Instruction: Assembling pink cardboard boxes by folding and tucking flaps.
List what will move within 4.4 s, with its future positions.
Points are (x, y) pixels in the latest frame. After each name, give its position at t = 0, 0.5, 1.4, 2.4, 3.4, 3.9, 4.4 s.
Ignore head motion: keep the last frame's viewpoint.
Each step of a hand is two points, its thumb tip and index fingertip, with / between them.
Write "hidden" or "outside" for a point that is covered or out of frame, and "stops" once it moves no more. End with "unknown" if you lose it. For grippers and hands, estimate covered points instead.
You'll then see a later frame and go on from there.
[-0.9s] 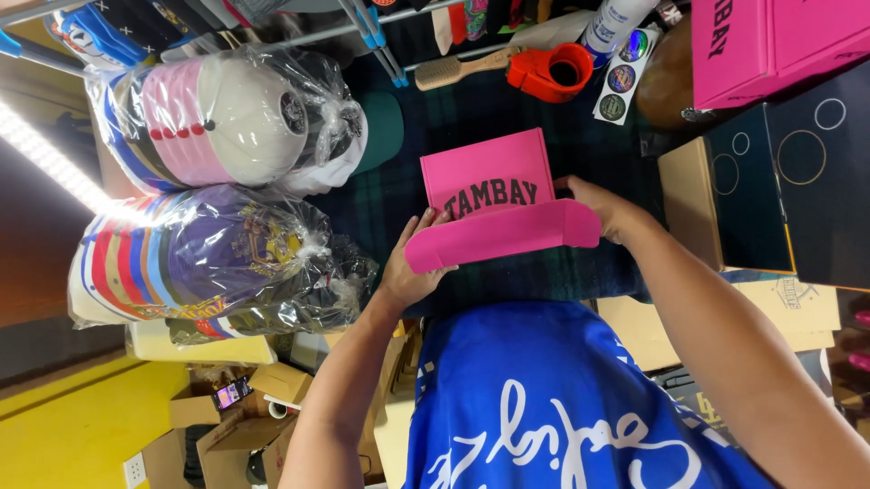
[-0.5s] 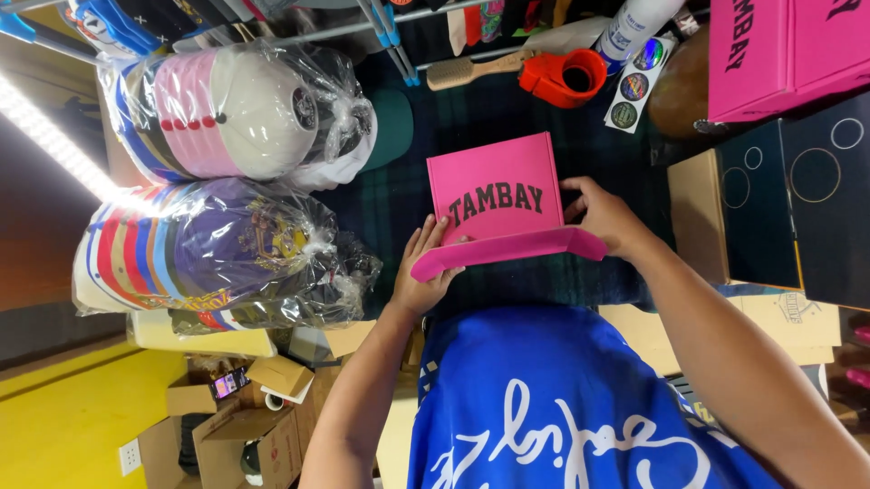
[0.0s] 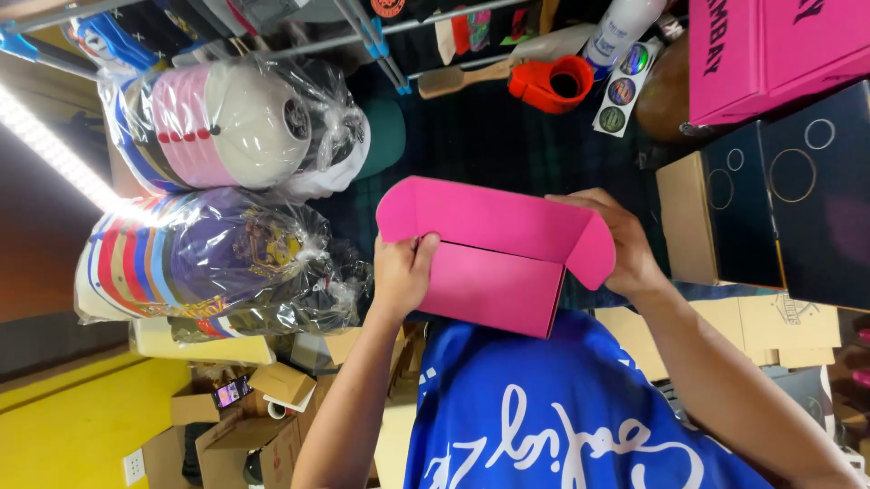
pink TAMBAY cardboard box: (492, 261) (506, 277) (513, 276) (506, 279) (496, 241) (499, 238) (479, 271)
left hand: (437, 241)/(430, 237) (457, 244)/(449, 232) (453, 273)/(434, 275) (425, 289)/(445, 280) (487, 258)/(465, 190) (509, 253)/(475, 200) (439, 274)/(422, 230)
right hand: (563, 222)/(547, 200) (629, 251)/(530, 227) (604, 238)/(547, 244) (582, 276)/(548, 247) (510, 231)/(530, 190) (504, 235)/(531, 194) (512, 264)/(548, 225)

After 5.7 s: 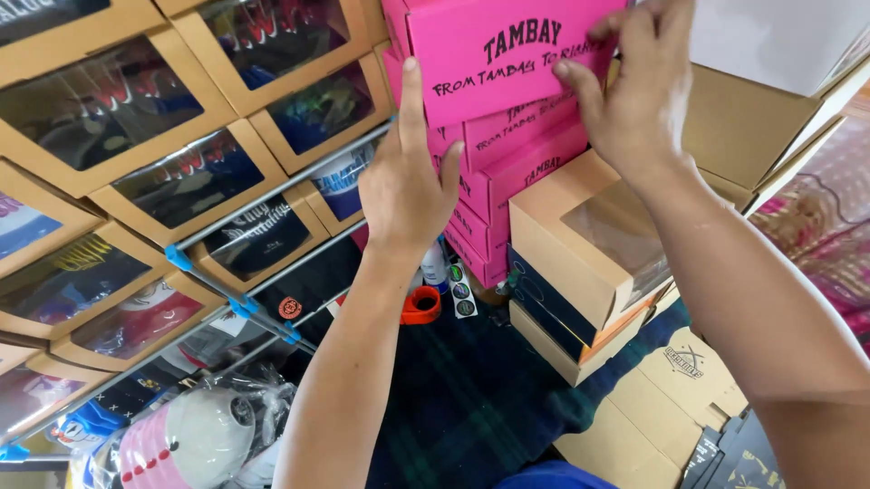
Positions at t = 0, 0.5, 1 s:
pink TAMBAY cardboard box: (506, 54) (489, 60) hidden
left hand: (458, 139)/(409, 72) (479, 144)/(449, 66) (447, 266)/(409, 205)
right hand: (554, 60)/(607, 38) (526, 105)/(551, 32) unknown

